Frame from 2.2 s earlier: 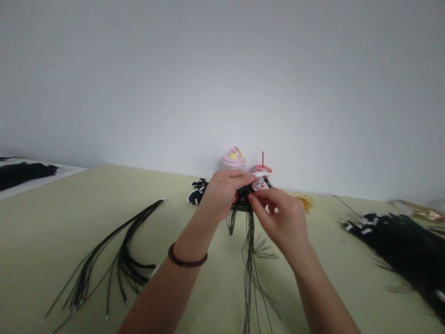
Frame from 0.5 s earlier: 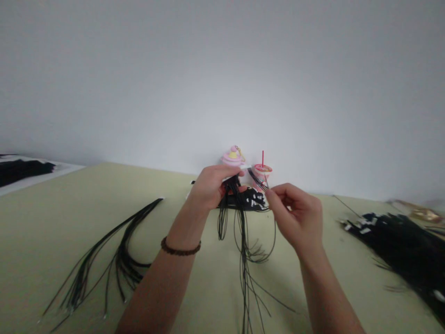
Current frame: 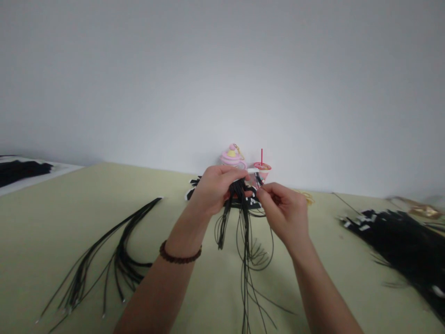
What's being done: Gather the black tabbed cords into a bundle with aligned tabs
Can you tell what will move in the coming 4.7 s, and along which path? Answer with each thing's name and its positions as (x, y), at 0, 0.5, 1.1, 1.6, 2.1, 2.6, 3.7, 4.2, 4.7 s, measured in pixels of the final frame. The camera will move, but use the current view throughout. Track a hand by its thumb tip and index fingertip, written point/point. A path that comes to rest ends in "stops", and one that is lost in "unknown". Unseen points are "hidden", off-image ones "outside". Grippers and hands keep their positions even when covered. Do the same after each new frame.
black cord bundle with white tabs: (243, 206) (247, 208) (241, 203) (234, 201) (239, 196) (248, 203) (254, 209) (272, 219) (257, 207)
left hand: (250, 173)/(254, 180) (255, 176)/(255, 185) (239, 166)/(241, 174) (228, 163)/(234, 166) (229, 158)/(231, 160) (250, 167)/(252, 172) (259, 173)/(260, 178) (273, 188)/(272, 193) (256, 176)/(255, 180)
right hand: (261, 192)/(257, 200) (261, 191)/(258, 201) (262, 192)/(262, 194) (274, 186)/(277, 188) (274, 183)/(277, 186) (256, 195)/(252, 195) (262, 201)/(262, 197) (383, 183)/(362, 196) unknown

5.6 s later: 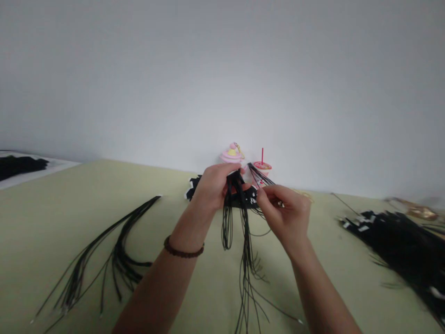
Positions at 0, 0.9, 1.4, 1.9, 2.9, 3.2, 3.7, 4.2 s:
black cord bundle with white tabs: (242, 202) (241, 201) (244, 205) (248, 207) (243, 203) (246, 203) (252, 204) (244, 203)
left hand: (242, 165)/(242, 168) (243, 166)/(242, 169) (251, 173)/(252, 180) (258, 177)/(260, 185) (245, 169)/(251, 172) (249, 169)/(253, 174) (259, 173)/(261, 178) (249, 172)/(250, 178)
right hand: (261, 192)/(259, 200) (261, 191)/(258, 198) (261, 189)/(260, 194) (263, 190)/(258, 193) (293, 196)/(298, 199) (295, 197)/(306, 195) (256, 193)/(252, 198) (284, 198)/(280, 199)

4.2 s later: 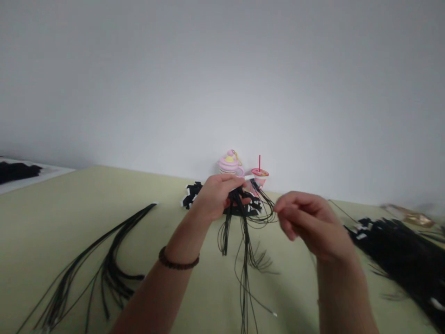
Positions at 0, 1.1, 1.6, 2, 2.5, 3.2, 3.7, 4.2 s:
black cord bundle with white tabs: (242, 212) (235, 210) (238, 211) (238, 212) (238, 212) (243, 217) (248, 218) (244, 213)
left hand: (247, 180)/(248, 186) (241, 177)/(240, 183) (244, 179)/(244, 186) (245, 179)/(244, 186) (247, 179)/(245, 187) (256, 187)/(254, 195) (257, 187)/(256, 195) (246, 176)/(248, 182)
right hand: (282, 207)/(277, 208) (251, 202)/(250, 217) (253, 200)/(253, 215) (253, 199)/(252, 214) (254, 197)/(253, 213) (259, 196)/(256, 203) (260, 196)/(255, 202) (257, 207)/(266, 205)

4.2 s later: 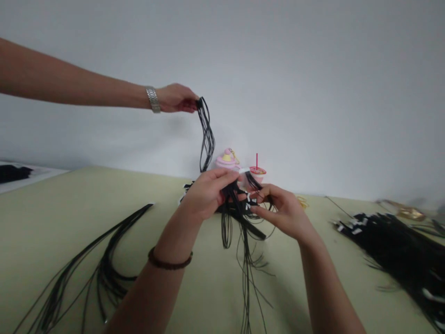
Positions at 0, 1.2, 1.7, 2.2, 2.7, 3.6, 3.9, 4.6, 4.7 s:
left hand: (242, 174)/(244, 180) (245, 170)/(246, 176) (246, 169)/(246, 176) (243, 170)/(245, 174) (236, 171)/(237, 173) (241, 173)/(244, 180) stops
right hand: (253, 205)/(262, 203) (248, 202)/(243, 205) (251, 202)/(244, 200) (268, 212)/(261, 210) (437, 183)/(428, 180) (254, 197)/(251, 205) stops

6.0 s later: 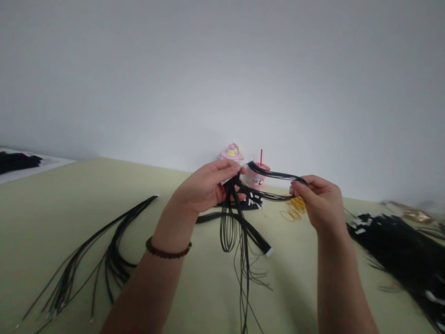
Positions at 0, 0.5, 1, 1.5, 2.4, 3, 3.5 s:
left hand: (241, 167)/(247, 172) (247, 163)/(248, 169) (253, 170)/(253, 175) (241, 165)/(242, 170) (241, 165)/(242, 171) (246, 168)/(246, 174) (253, 171)/(252, 179)
right hand: (289, 183)/(291, 186) (269, 193)/(269, 193) (259, 197)/(256, 194) (416, 191)/(406, 183) (259, 196)/(258, 206) (256, 193)/(254, 198) (259, 191)/(258, 200)

